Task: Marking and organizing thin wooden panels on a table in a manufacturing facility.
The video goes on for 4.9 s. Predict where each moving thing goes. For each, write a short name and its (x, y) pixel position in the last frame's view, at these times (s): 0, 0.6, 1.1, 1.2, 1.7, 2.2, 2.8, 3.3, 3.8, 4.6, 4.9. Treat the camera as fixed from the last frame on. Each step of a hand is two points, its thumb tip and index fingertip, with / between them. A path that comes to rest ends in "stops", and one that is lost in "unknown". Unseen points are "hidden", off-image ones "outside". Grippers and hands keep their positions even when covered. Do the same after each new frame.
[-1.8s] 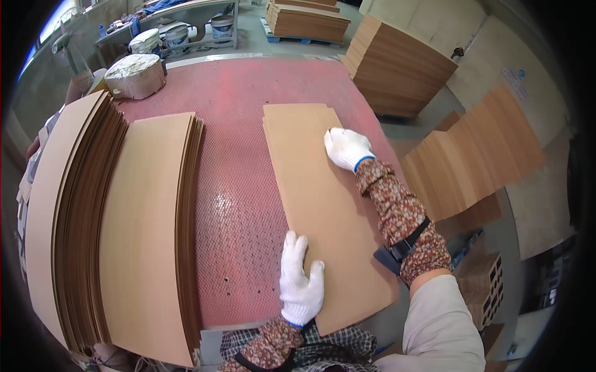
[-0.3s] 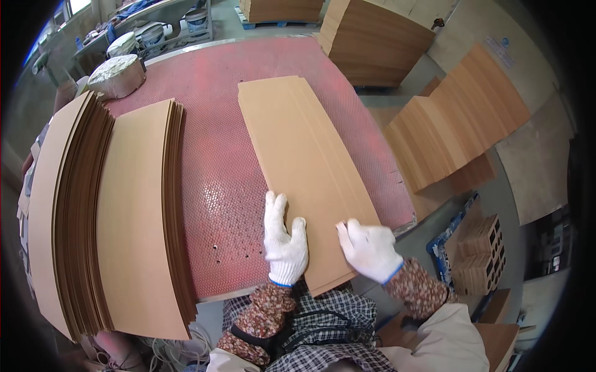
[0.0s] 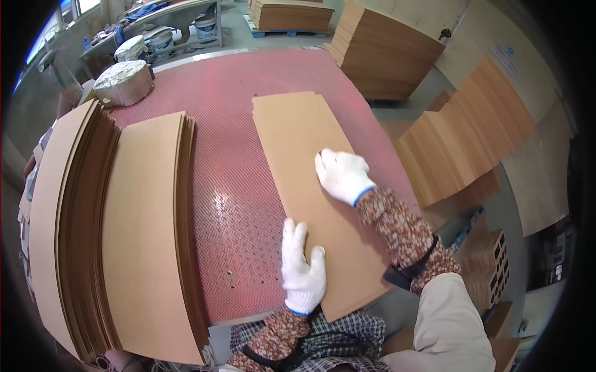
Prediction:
small white marking tool: (320, 153) (298, 86) (324, 135) (335, 159) (377, 289) (366, 298) (332, 191) (295, 103) (292, 91) (294, 153) (315, 174)
left hand: (316, 253)/(300, 227) (329, 265)/(313, 242) (320, 256)/(306, 231) (319, 253)/(305, 227) (315, 247)/(300, 222) (316, 247)/(301, 223) (319, 255)/(307, 230) (325, 266)/(314, 243) (331, 264)/(319, 242) (259, 135)/(249, 115) (258, 135)/(248, 116)
right hand: (322, 161)/(329, 163) (299, 95)/(298, 99) (321, 143)/(327, 148) (333, 166)/(339, 170) (374, 295)/(383, 300) (365, 303)/(373, 307) (330, 199)/(338, 201) (296, 111)/(301, 112) (291, 100)/(293, 102) (290, 154)/(300, 160) (311, 177)/(321, 183)

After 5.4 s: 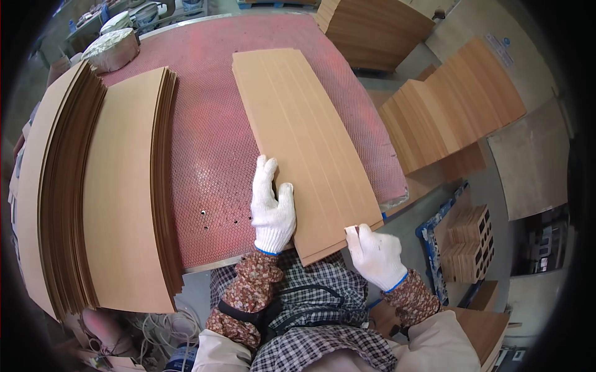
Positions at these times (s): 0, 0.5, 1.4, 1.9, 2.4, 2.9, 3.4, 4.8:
thin wooden panel: (300, 141) (300, 141) (300, 141) (300, 141) (300, 141) (300, 141) (300, 141) (254, 25)
small white marking tool: (351, 229) (321, 145) (337, 263) (299, 150) (268, 72) (269, 63) (270, 89) (287, 89)
left hand: (285, 187)/(271, 160) (287, 190)/(274, 163) (293, 203)/(283, 179) (300, 219)/(290, 194) (315, 243)/(306, 221) (321, 239)/(311, 214) (262, 126)/(254, 103) (210, 89)/(207, 82)
right hand: (347, 234)/(358, 238) (321, 152)/(330, 156) (333, 267)/(346, 275) (296, 157)/(305, 160) (267, 78)/(275, 77) (269, 71)/(273, 71) (267, 92)/(278, 100) (284, 91)/(292, 101)

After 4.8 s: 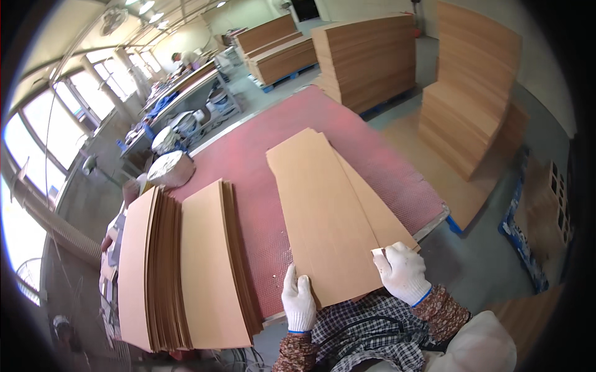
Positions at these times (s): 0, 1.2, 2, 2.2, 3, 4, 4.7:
thin wooden panel: (324, 212) (208, 262) (203, 258) stops
small white marking tool: (378, 252) (254, 306) (417, 252) (422, 240) (423, 244) (374, 190) (317, 127)
left hand: (305, 277)/(296, 264) (221, 333)/(213, 327) (325, 232)/(303, 221) (331, 234)/(305, 222) (334, 253)/(314, 235) (334, 235)/(311, 220) (343, 244)/(320, 226)
right hand: (377, 258)/(386, 260) (257, 312)/(264, 306) (416, 256)/(424, 261) (420, 243)/(425, 245) (418, 250)/(423, 247) (374, 196)/(382, 196) (317, 131)/(323, 130)

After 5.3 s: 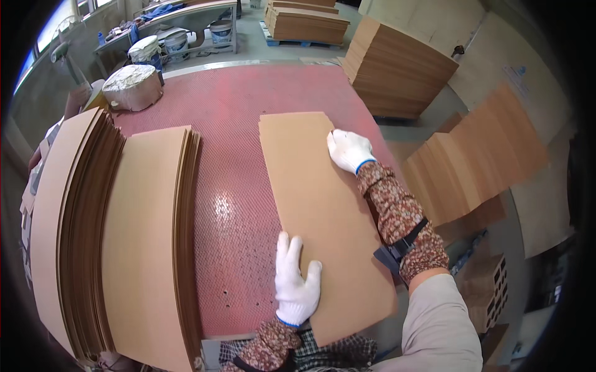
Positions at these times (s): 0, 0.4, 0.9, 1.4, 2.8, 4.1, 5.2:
small white marking tool: (332, 133) (374, 241) (378, 308) (370, 288) (318, 132) (366, 311) (294, 99)
left hand: (313, 266)/(295, 240) (309, 253)/(286, 226) (306, 251)/(284, 225) (304, 256)/(284, 230) (308, 261)/(291, 235) unknown
right hand: (330, 133)/(336, 140) (373, 249)/(379, 249) (375, 311)/(385, 319) (370, 296)/(374, 297) (317, 137)/(323, 140) (364, 314)/(374, 322) (295, 105)/(297, 109)

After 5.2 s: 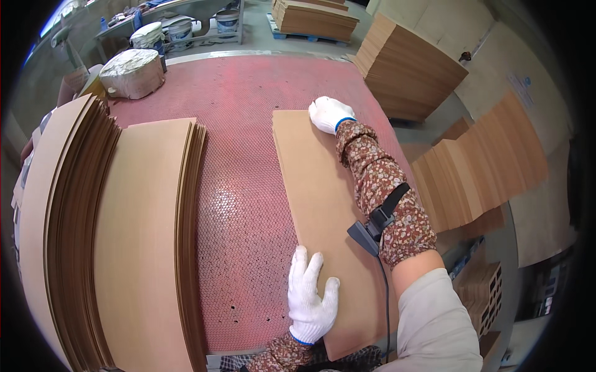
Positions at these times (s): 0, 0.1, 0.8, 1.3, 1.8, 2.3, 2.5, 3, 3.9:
small white marking tool: (314, 102) (314, 106) (313, 127) (328, 185) (318, 198) (302, 128) (288, 83) (281, 55) (276, 71)
left hand: (331, 281)/(316, 257) (338, 277)/(323, 254) (284, 148)/(269, 126) (281, 135)/(268, 117) (281, 137)/(269, 118) (285, 147)/(272, 126) (288, 153)/(275, 131) (294, 157)/(279, 134) (255, 74)/(251, 63)
right hand: (316, 109)/(316, 112) (323, 112)/(324, 116) (309, 133)/(317, 136) (326, 189)/(333, 193) (315, 202)/(325, 210) (297, 132)/(307, 137) (285, 85)/(293, 92) (281, 59)/(282, 64) (271, 73)/(278, 77)

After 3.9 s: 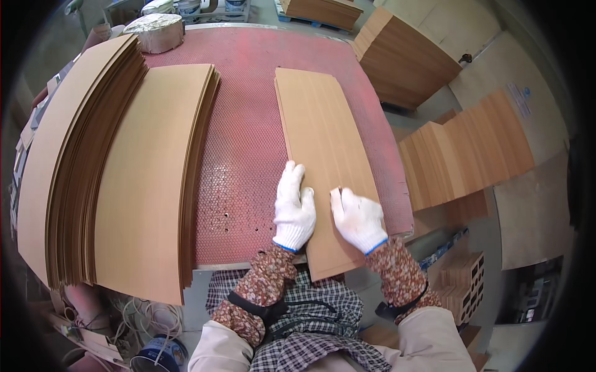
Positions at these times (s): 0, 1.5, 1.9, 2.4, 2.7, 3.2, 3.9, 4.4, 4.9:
thin wooden panel: (326, 158) (326, 158) (326, 158) (326, 158) (326, 158) (326, 158) (300, 55) (295, 43) (239, 17)
small white marking tool: (337, 191) (321, 144) (304, 73) (299, 59) (294, 70) (291, 86) (331, 92) (312, 89) (253, 66)
left hand: (305, 191)/(297, 168) (310, 187)/(307, 164) (317, 200)/(312, 174) (322, 206)/(316, 179) (297, 160)/(292, 134) (276, 76)/(273, 62) (273, 80)/(269, 69) (252, 79)/(250, 74) (176, 62)/(176, 63)
right hand: (332, 198)/(340, 201) (318, 155)/(325, 159) (302, 76)/(308, 79) (297, 68)/(301, 70) (293, 74)/(298, 79) (290, 89)/(297, 96) (329, 91)/(333, 100) (310, 89)/(314, 100) (253, 65)/(254, 70)

